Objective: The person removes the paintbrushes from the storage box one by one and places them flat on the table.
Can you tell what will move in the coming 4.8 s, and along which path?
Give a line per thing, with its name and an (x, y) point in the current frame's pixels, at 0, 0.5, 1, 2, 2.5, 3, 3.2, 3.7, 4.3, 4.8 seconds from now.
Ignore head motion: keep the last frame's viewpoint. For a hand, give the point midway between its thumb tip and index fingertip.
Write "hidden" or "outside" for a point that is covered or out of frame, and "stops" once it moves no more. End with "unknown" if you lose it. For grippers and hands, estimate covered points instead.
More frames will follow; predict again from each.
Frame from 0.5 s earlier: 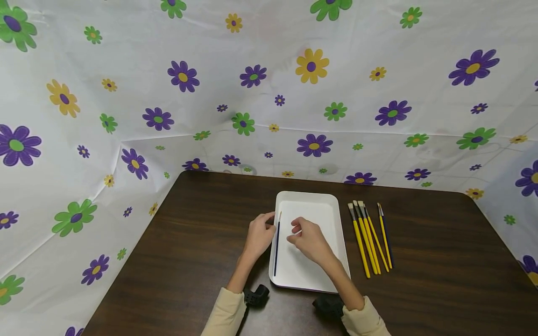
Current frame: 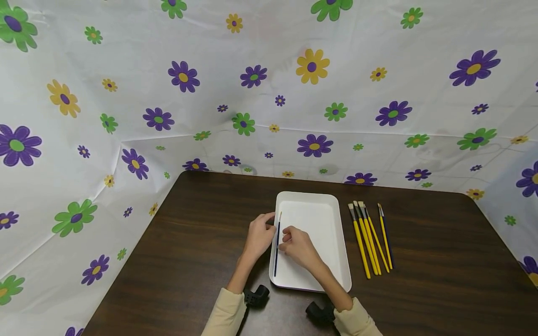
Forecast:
thin dark blue paintbrush: (277, 245) (276, 245) (275, 244) (274, 243) (274, 245) (277, 245) (281, 240) (300, 225) (324, 217) (338, 216)
right hand: (285, 242) (280, 243) (279, 244) (278, 243) (279, 243) (282, 240) (286, 235) (304, 222) (328, 214) (343, 211)

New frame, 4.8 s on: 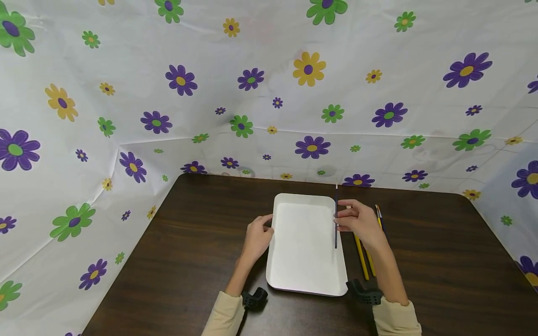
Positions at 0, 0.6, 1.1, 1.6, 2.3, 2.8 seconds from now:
thin dark blue paintbrush: (336, 217) (353, 215) (364, 216) (374, 220) (383, 226) (383, 231)
right hand: (341, 212) (358, 211) (371, 214) (381, 217) (392, 225) (393, 229)

